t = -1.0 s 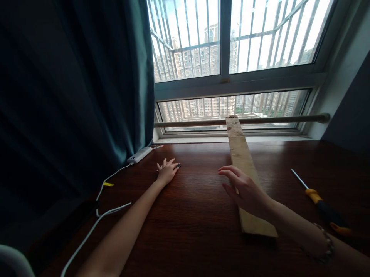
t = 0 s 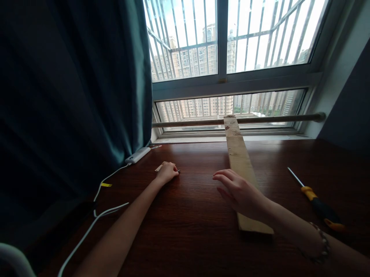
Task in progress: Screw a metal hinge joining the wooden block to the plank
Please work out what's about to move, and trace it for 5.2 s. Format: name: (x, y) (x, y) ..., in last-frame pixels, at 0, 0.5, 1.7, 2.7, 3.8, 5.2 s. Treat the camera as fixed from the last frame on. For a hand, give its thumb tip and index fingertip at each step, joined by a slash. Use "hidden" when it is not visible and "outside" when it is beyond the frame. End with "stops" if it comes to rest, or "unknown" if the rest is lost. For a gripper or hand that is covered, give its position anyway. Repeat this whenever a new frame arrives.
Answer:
bunch of metal screws: (178, 172) (179, 172) (213, 185) (223, 192) (283, 181) (284, 182)
left hand: (177, 173)/(177, 172) (178, 173)/(178, 173) (217, 187)/(217, 187) (226, 189)/(226, 190) (283, 184)/(279, 180) unknown
right hand: (221, 188)/(212, 182) (222, 189)/(212, 183) (214, 184)/(217, 185) (282, 178)/(279, 178) (302, 160)/(301, 165) (228, 210)/(238, 221)

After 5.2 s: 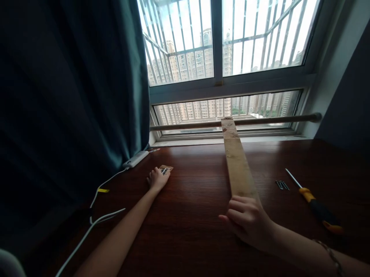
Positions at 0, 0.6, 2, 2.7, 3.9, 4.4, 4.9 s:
small wooden block: hidden (188, 173) (204, 181) (207, 177) (202, 179) (210, 159) (213, 156)
metal hinge: hidden (184, 174) (201, 182) (213, 182) (219, 172) (237, 147) (232, 151)
right hand: (224, 215)/(235, 226) (233, 196)/(232, 192) (208, 190)/(209, 189) (214, 181)/(214, 181) (221, 172)/(227, 172) (236, 151)/(240, 148) (230, 153)/(233, 149)

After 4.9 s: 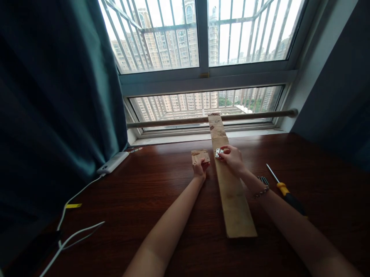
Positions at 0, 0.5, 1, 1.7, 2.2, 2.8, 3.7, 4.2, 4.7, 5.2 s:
left hand: (205, 159)/(204, 157) (210, 159)/(213, 158) (213, 158)/(213, 154) (213, 158)/(214, 155) stops
right hand: (218, 154)/(220, 149) (216, 155)/(216, 150) (215, 155)/(212, 151) (215, 155)/(213, 148) (237, 153)/(236, 152) (268, 176)/(264, 177) (216, 150)/(215, 150) (215, 152)/(212, 152) (214, 151)/(211, 151) (212, 151)/(213, 153)

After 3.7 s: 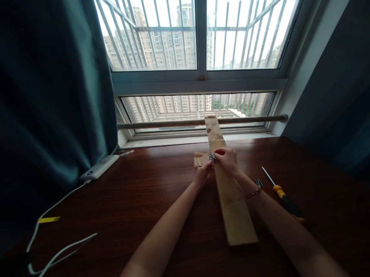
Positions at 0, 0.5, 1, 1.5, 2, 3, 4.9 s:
right hand: (215, 153)/(214, 153) (213, 155)/(210, 155) (212, 154)/(209, 154) (211, 154)/(212, 157) (211, 155)/(209, 155) (262, 179)/(259, 179) (215, 155)/(213, 152)

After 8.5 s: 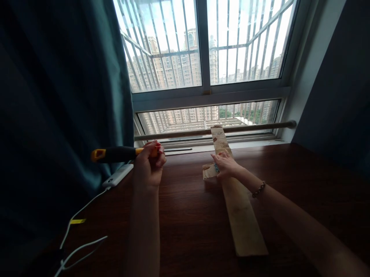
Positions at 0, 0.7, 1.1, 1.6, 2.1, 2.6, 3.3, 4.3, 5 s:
yellow and black screwdriver: (132, 153) (173, 147) (207, 135) (213, 136) (217, 137) (217, 138) (223, 136) (222, 135) (226, 137)
left hand: (158, 143)/(157, 146) (188, 146)/(182, 147) (207, 142)/(203, 140) (211, 144)/(208, 142) (215, 146)/(213, 145) (215, 146)/(213, 146) (221, 147)/(215, 144) (218, 145)/(216, 142) (219, 148)/(218, 142)
right hand: (218, 177)/(211, 154) (216, 174)/(219, 146) (217, 174)/(218, 148) (217, 174)/(217, 156) stops

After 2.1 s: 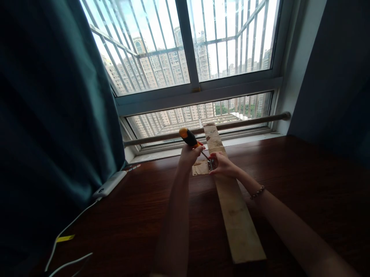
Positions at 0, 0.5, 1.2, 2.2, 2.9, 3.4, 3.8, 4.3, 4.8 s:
yellow and black screwdriver: (193, 142) (193, 142) (199, 140) (200, 138) (202, 141) (195, 142) (193, 142) (179, 142) (177, 143)
left hand: (205, 147)/(203, 146) (205, 147)/(203, 147) (211, 147)/(205, 145) (208, 145)/(206, 142) (209, 149)/(207, 142) (206, 140)/(202, 144) (204, 137)/(198, 141) (189, 135)/(184, 139) (187, 135)/(181, 139)

